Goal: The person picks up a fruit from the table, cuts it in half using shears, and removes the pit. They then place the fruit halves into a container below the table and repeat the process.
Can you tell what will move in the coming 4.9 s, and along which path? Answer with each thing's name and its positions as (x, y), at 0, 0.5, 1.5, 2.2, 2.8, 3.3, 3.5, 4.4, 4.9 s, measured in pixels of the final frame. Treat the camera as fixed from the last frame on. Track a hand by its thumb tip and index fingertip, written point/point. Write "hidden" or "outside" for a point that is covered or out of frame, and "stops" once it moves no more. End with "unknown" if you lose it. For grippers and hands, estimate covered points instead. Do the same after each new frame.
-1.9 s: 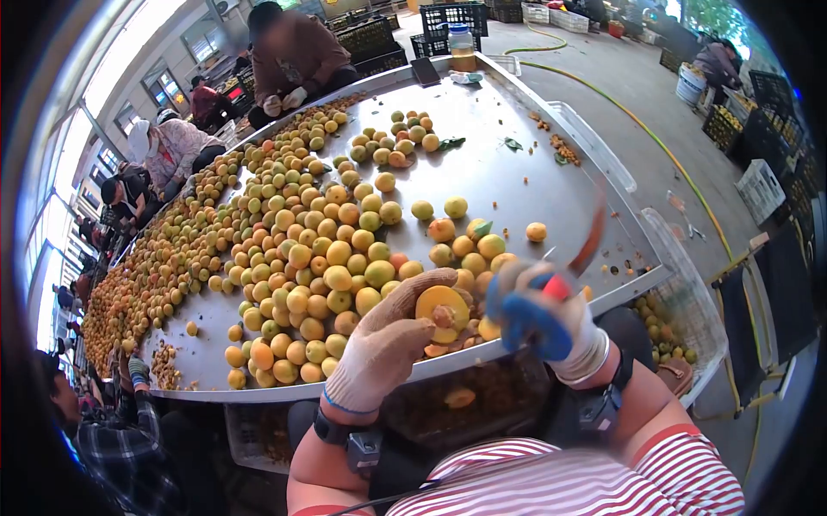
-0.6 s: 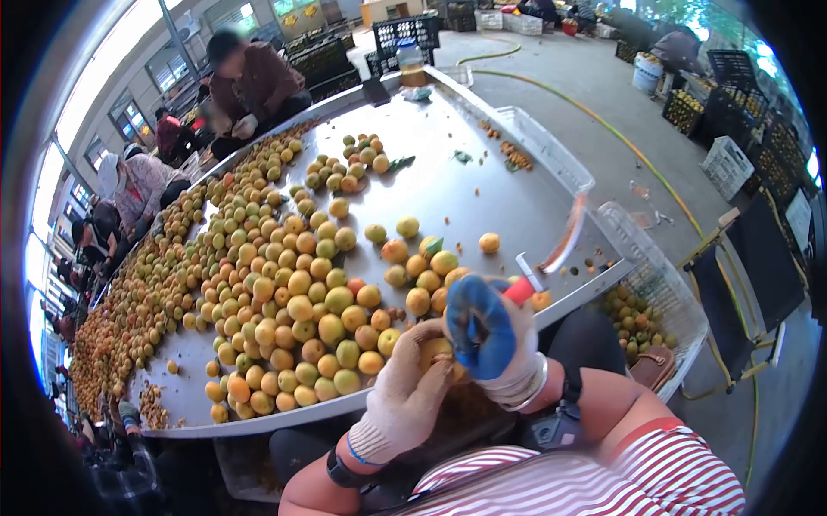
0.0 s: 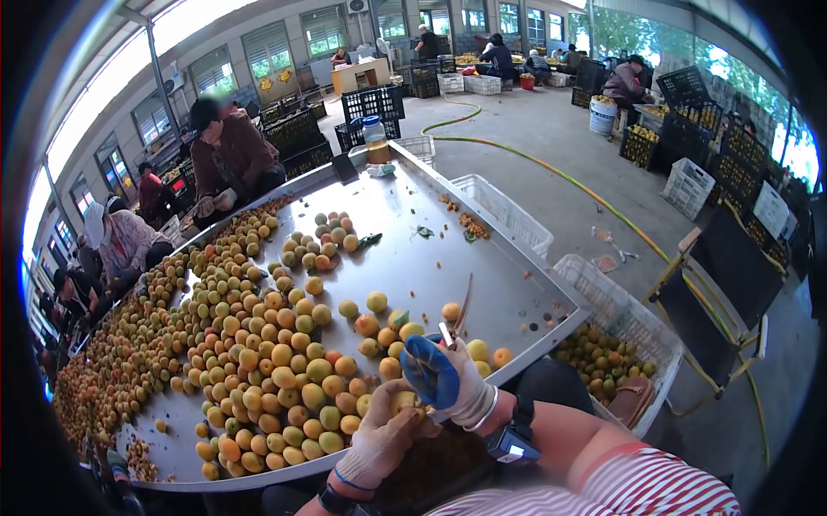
curved knife with red handle: (448, 341) (438, 360) (408, 408) (411, 354) (404, 368) (399, 355) (430, 314) (402, 322) (380, 377)
orange apricot half: (407, 401) (403, 402) hidden (374, 393) (372, 397) (379, 388) (396, 424) hidden hidden
yellow-green apricot: hidden hidden hidden hidden hidden hidden hidden (359, 372) (337, 394)
left hand: (413, 408)/(411, 386) (416, 407)/(409, 385) (428, 420)/(419, 394) (393, 403)/(359, 366) (337, 374)/(361, 374) (377, 385)/(375, 369) (397, 424)/(396, 404) (362, 388)/(362, 349) (324, 405)/(343, 366)
right hand: (415, 351)/(406, 353) (410, 358)/(397, 353) (377, 398)/(378, 396) (392, 357)/(383, 358) (382, 378)/(383, 373) (382, 360)/(382, 353) (406, 325)/(410, 329) (404, 329)/(394, 330) (387, 382)/(383, 395)

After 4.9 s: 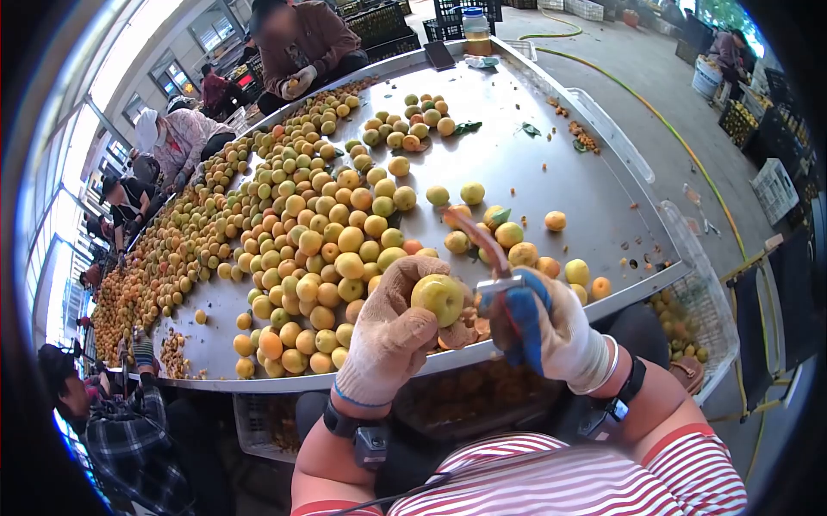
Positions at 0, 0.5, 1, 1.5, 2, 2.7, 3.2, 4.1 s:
curved knife with red handle: (499, 284) (490, 305) (484, 293) (488, 312) (462, 330) (465, 320) (461, 323) (486, 277)
yellow-green apricot: (437, 299) (448, 310) (452, 305) (420, 284) (412, 289) (426, 279) (409, 273) hidden
left hand: (422, 315)/(446, 261) (458, 325)/(464, 282) (469, 319)/(456, 282) (427, 313)/(421, 240) (406, 316)/(410, 245) (428, 298)/(423, 248) (391, 277)/(424, 254) (457, 311)/(460, 290)
right hand: (510, 293)/(495, 309) (494, 319)/(490, 317) (479, 305)/(471, 317) (490, 319)/(478, 312) (467, 343)/(466, 311) (461, 333)/(467, 306) (458, 336)/(464, 313) (468, 296)/(471, 284)

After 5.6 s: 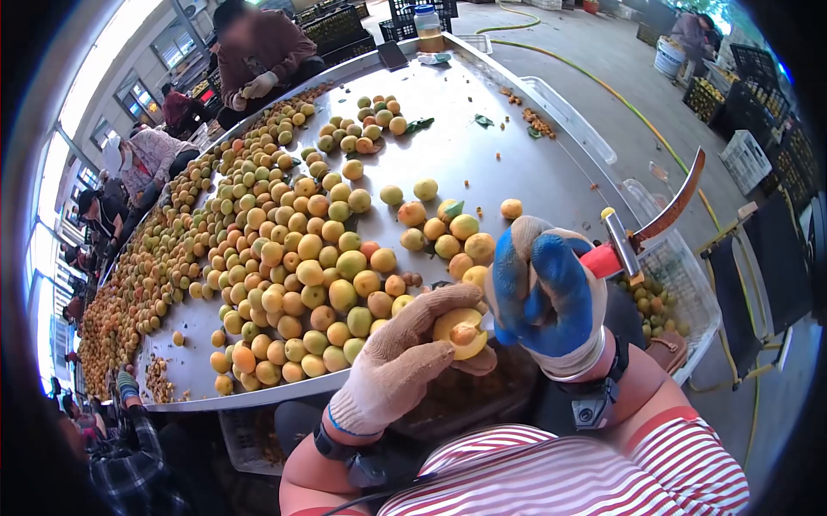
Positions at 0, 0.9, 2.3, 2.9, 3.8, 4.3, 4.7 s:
curved knife with red handle: (618, 250) (533, 232) (607, 209) (598, 267) (625, 285) (627, 277) (648, 270)
yellow-green apricot: (460, 333) (447, 319) (455, 324) (469, 344) (472, 337) (471, 329) (480, 339)
left hand: (449, 352)/(470, 299) (451, 330)/(463, 291) (469, 336)/(464, 285) (483, 364)/(486, 316) (483, 354)/(472, 294) (489, 354)/(469, 299) (511, 380)/(474, 305)
right hand: (554, 232)/(536, 302) (480, 235)/(479, 278) (570, 197)/(567, 274) (512, 300)/(497, 316) (549, 278)/(540, 329) (564, 254)/(542, 317) (580, 248)/(561, 321)

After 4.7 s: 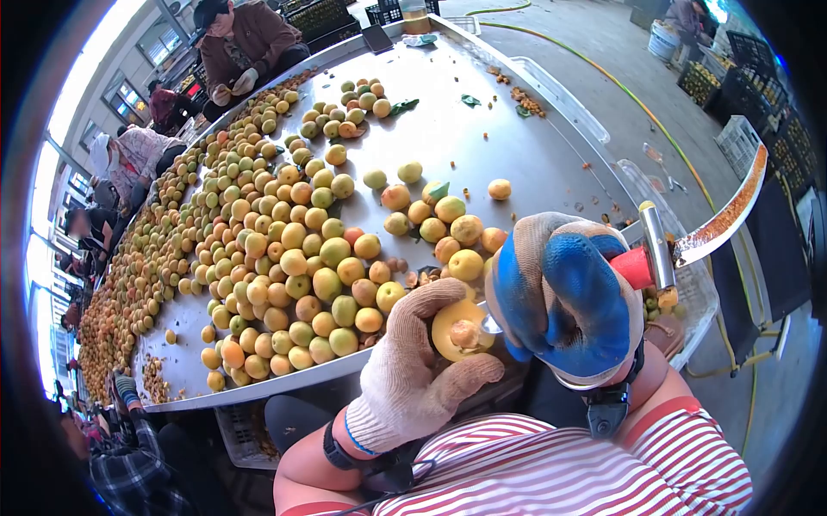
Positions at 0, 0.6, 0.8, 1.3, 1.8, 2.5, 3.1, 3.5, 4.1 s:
curved knife with red handle: (651, 255) (624, 239) (615, 239) (621, 237) (610, 241) (626, 249) (655, 254) (667, 287) (619, 326)
yellow-green apricot: (463, 330) (464, 337) (464, 336) (467, 339) (463, 334) (461, 334) (432, 307) (451, 319) (449, 328)
left hand: (497, 375)/(456, 293) (490, 368)/(458, 302) (487, 365)/(459, 302) (486, 363)/(479, 310) (484, 358)/(464, 301) (481, 357)/(461, 302) (437, 311)/(443, 277) (444, 325)/(463, 284) (465, 335)/(468, 290)
right hand: (568, 229)/(549, 314) (542, 218)/(538, 304) (534, 221)/(543, 308) (547, 234)/(558, 322) (531, 213)/(530, 305) (554, 226)/(533, 310) (592, 218)/(562, 303) (598, 268)/(576, 334) (501, 354)/(502, 344)

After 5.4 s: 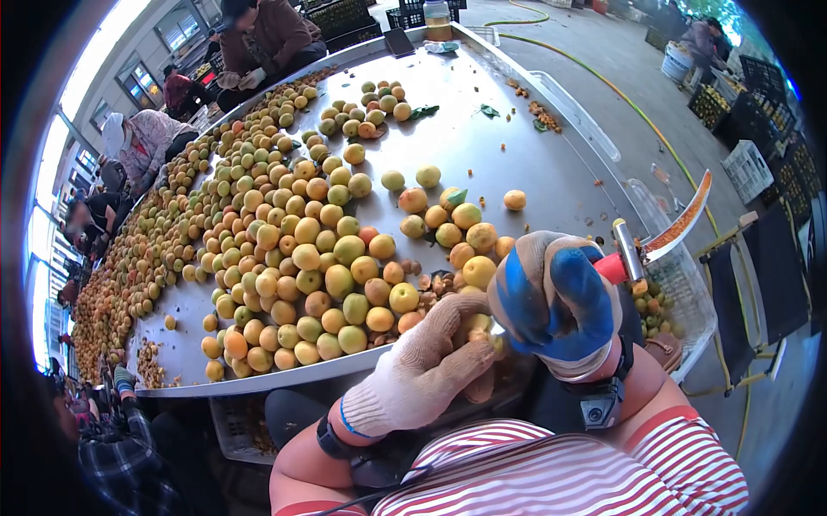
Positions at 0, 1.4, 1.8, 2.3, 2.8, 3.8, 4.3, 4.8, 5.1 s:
curved knife with red handle: (625, 258) (545, 246) (488, 279) (561, 204) (442, 251) (499, 178) (469, 210) (437, 281) (427, 294)
yellow-green apricot: (476, 333) (467, 318) (449, 302) (428, 284) (417, 281) hidden hidden hidden hidden
yellow-orange apricot: (478, 271) (478, 271) (478, 271) (478, 271) (480, 270) (484, 267) (403, 273) (356, 278) (364, 286)
left hand: (486, 343)/(495, 308) (489, 340)/(475, 306) (474, 338)/(467, 306) (434, 282)/(445, 272) (432, 293)/(429, 286) (494, 287)/(474, 260) (380, 269)/(410, 233) (311, 290)/(372, 239) (318, 290)/(368, 247)
right hand: (569, 253)/(558, 315) (508, 245)/(502, 271) (442, 278)/(444, 279) (533, 177)/(529, 231) (414, 278)/(422, 264) (494, 190)/(498, 184) (461, 220)/(458, 211) (438, 293)/(427, 296) (427, 309)/(425, 308)

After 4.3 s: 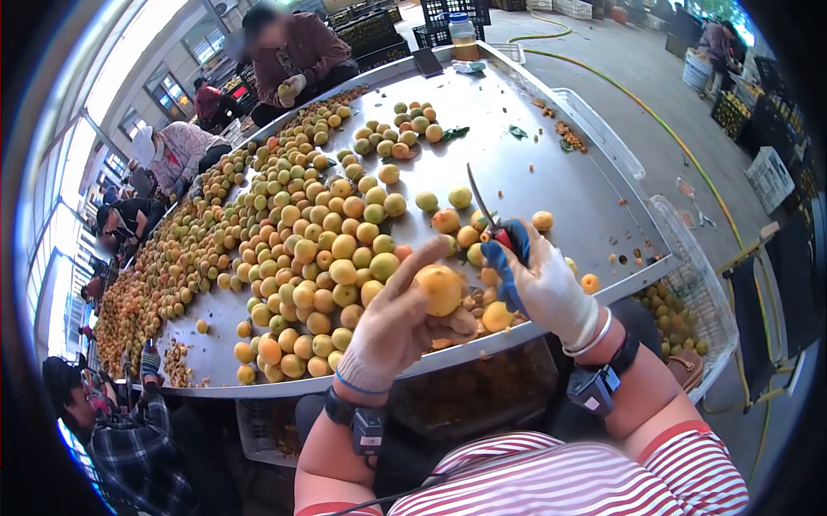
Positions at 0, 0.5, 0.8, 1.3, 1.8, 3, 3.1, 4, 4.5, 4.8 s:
curved knife with red handle: (498, 233) (467, 299) (458, 310) (455, 314) (462, 316) (453, 331) (451, 332) (445, 335) (451, 328) (455, 324)
yellow-orange apricot: (437, 290) (391, 294) (400, 301) (413, 311) (420, 315) (389, 298) (390, 300) (405, 298) (407, 289) (414, 288)
left hand: (417, 287)/(443, 254) (355, 304)/(410, 260) (363, 304)/(406, 266) (410, 321)/(428, 281) (444, 322)/(425, 285) (430, 334)/(387, 255) (431, 334)/(388, 256) (386, 302)/(385, 254) (425, 323)/(400, 256) (428, 320)/(405, 253)
right hand: (490, 243)/(488, 234) (468, 309)/(458, 312) (458, 324)/(455, 323) (454, 328)/(453, 316) (453, 328)/(449, 309) (457, 344)/(446, 320) (454, 345)/(444, 320) (445, 339)/(443, 318) (446, 338)/(443, 307) (449, 337)/(448, 309)

